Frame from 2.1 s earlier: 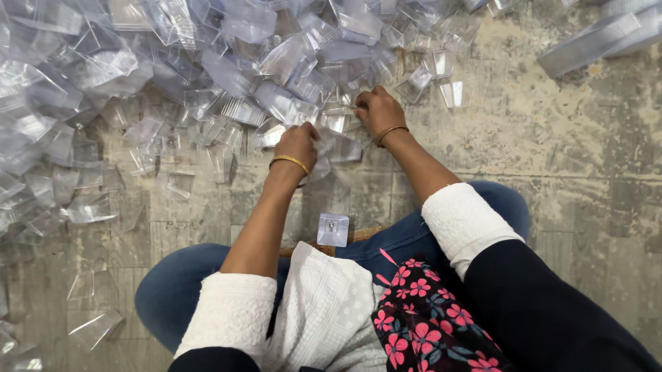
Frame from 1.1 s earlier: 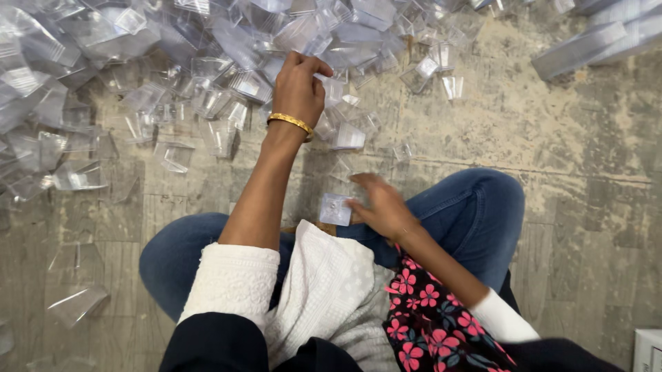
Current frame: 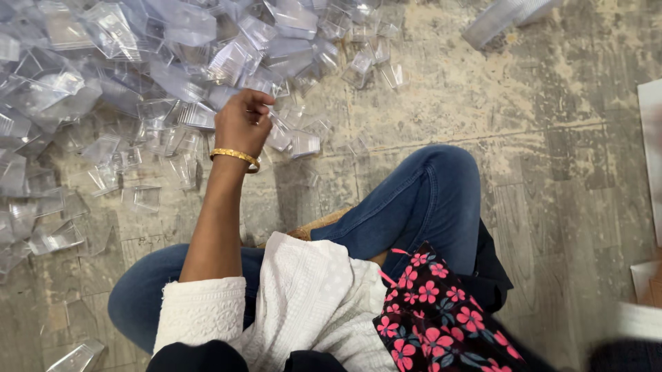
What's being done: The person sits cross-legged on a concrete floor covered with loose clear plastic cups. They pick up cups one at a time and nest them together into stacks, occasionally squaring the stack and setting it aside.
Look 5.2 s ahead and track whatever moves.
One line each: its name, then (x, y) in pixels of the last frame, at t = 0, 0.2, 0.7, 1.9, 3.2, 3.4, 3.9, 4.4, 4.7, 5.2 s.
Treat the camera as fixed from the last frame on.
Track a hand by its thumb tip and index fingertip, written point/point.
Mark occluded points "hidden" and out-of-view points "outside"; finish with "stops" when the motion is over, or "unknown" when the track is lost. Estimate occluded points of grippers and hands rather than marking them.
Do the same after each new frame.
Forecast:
tall stack of nested clear cups: hidden hidden hidden (307, 131) (302, 126) (311, 133) (281, 137) (295, 144) (315, 146) (308, 145)
clear plastic cup: hidden hidden hidden (364, 67) (366, 83) (342, 102) hidden hidden hidden hidden
clear plastic cup: hidden hidden hidden hidden hidden hidden hidden (386, 88) (331, 129) hidden
left hand: (265, 116)/(268, 101) (286, 120)/(291, 106) (291, 105)/(285, 97) (295, 107)/(315, 93) (308, 106)/(304, 111) (320, 121)/(311, 106) (269, 99)/(271, 113) (294, 109)/(288, 113) (317, 126)/(320, 105) (305, 120)/(302, 103)
right hand: (624, 124)/(635, 105) (389, 132)/(384, 96) (343, 97)/(336, 81) (425, 73)/(443, 54) (385, 78)/(382, 80) (358, 107)/(352, 107) (347, 81)/(344, 76) (395, 70)/(391, 69) (337, 114)/(333, 113) (337, 110)/(329, 105)

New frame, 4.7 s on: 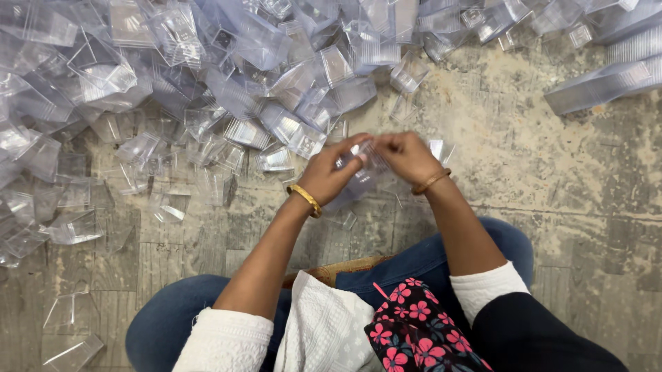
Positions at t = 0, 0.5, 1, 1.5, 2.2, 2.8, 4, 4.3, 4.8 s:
tall stack of nested clear cups: (354, 178) (347, 174) (328, 147) (332, 150) (352, 187) (327, 166) (327, 139) (318, 128) (333, 164)
few nested clear cups: (354, 94) (354, 94) (351, 100) (388, 144) (373, 153) hidden hidden hidden hidden
left hand: (362, 159)/(368, 135) (350, 149)/(349, 127) (330, 131)/(323, 106) (333, 129)/(324, 104) (367, 165)/(368, 144) (326, 128)/(325, 128) (290, 112)/(302, 86) (275, 116)/(285, 87) (284, 119)/(335, 113)
right hand: (381, 141)/(377, 138) (384, 142)/(377, 135) (343, 110)/(359, 85) (408, 125)/(405, 124) (398, 147)/(393, 147) (388, 135)/(387, 132) (356, 185)/(339, 155) (334, 189)/(343, 146) (327, 229)/(362, 132)

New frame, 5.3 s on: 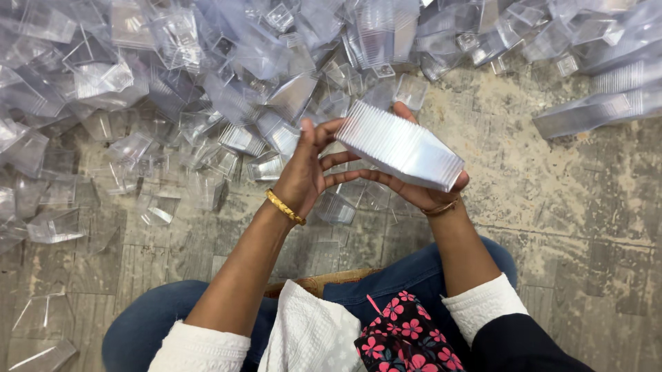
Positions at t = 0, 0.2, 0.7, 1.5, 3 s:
tall stack of nested clear cups: (399, 147) (398, 143) (552, 137) (595, 107) (595, 107)
small bunch of nested clear cups: (411, 92) (411, 92) (411, 92) (356, 119) (329, 174)
left hand: (304, 121)/(347, 120) (311, 121)/(346, 123) (291, 121)/(318, 121) (265, 108)/(269, 98) (334, 145)/(342, 156)
right hand: (469, 175)/(394, 102) (468, 166)/(397, 106) (600, 128)/(564, 117) (368, 135)/(373, 119) (405, 150)/(402, 148)

